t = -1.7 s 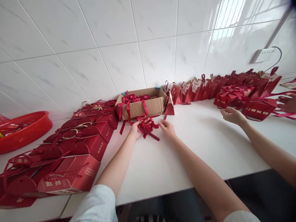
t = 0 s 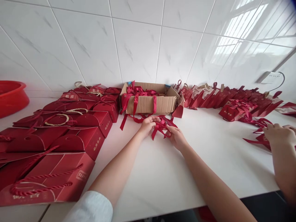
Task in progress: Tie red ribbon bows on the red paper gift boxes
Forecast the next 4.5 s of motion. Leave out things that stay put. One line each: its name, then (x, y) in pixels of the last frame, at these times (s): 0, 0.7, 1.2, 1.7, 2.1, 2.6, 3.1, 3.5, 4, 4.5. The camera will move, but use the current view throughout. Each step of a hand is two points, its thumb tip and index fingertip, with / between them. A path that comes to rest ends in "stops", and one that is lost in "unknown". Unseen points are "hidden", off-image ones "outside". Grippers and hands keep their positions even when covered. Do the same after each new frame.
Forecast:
bunch of red satin ribbons: (161, 125) (163, 125) (167, 121) (169, 121) (169, 121) (169, 121) (170, 121) (168, 122) (167, 125) (172, 125)
single red satin ribbon: hidden hidden hidden (157, 124) (155, 122) (151, 123) (153, 126) (153, 123) (168, 120) (175, 119)
left hand: (156, 125)/(158, 119) (161, 123)/(159, 122) (162, 120)/(159, 117) (161, 117)/(157, 116) (158, 114)/(157, 116) (157, 112)/(157, 115) (158, 113)/(158, 116) (154, 111)/(156, 116) (151, 111)/(155, 115) (153, 113)/(156, 116)
right hand: (167, 125)/(166, 131) (172, 125)/(173, 129) (168, 124)/(171, 132) (156, 136)/(163, 141) (155, 139)/(157, 140) (152, 146)/(151, 140) (150, 148)/(152, 150) (160, 136)/(160, 139) (179, 123)/(179, 128) (190, 121)/(193, 128)

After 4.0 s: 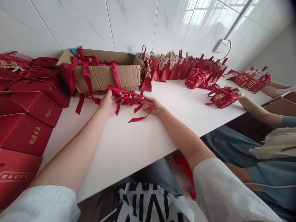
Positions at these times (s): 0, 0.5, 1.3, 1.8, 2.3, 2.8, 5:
bunch of red satin ribbons: (129, 99) (136, 98) (119, 99) stops
single red satin ribbon: (132, 94) (138, 91) (155, 90) (162, 95) (156, 95) (158, 94) (155, 98)
left hand: (110, 87)/(116, 91) (113, 89)/(116, 92) (90, 83)/(92, 89) (4, 19)/(6, 23) (64, 79)/(54, 82) unknown
right hand: (143, 96)/(143, 100) (152, 91)/(155, 98) (176, 93)/(176, 92) (172, 93)/(172, 92) (165, 94)/(164, 92) (164, 93)/(163, 92) (159, 96)/(159, 95)

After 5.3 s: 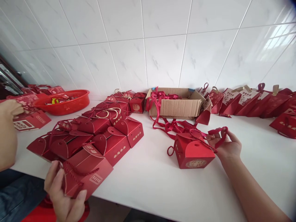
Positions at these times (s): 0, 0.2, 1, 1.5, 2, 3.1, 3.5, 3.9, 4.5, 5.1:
light red gift box with red cord handles: (86, 173) (97, 165) (132, 148) (136, 134) (122, 130) (116, 132) stops
red gift box with gold rope handle: (69, 147) (69, 147) (69, 147) (69, 147) (69, 147) hidden (91, 153) (98, 151) (130, 161) (172, 166)
left hand: (84, 183)/(56, 170) (94, 178)/(79, 165) (132, 159)/(137, 148) (135, 142)/(142, 133) (113, 132)/(120, 129) unknown
right hand: (224, 131)/(224, 130) (223, 132)/(222, 130) (221, 131)/(221, 130) stops

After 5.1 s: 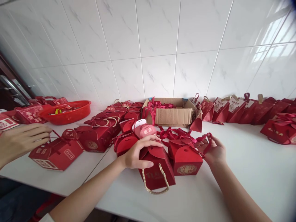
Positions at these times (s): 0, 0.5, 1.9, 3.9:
single red satin ribbon: (206, 139) (215, 137) (232, 141) (212, 138)
red gift box with gold rope handle: (156, 168) (174, 146) (145, 148) (132, 131)
left hand: (154, 166)/(163, 146) (176, 143)/(181, 132) (146, 151)/(152, 135) (137, 132)/(133, 120)
right hand: (209, 136)/(209, 136) (218, 136)/(218, 136) (233, 141)/(233, 139) (212, 137)/(212, 136)

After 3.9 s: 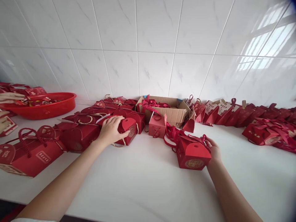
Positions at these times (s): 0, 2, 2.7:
single red satin ribbon: (204, 139) (195, 141) (195, 141)
red gift box with gold rope handle: (125, 131) (134, 133) (132, 135)
left hand: (130, 132)/(126, 118) (135, 139)/(137, 124) (85, 137)/(76, 128)
right hand: (204, 138)/(204, 137) (195, 139)/(196, 138) (193, 140)/(193, 138)

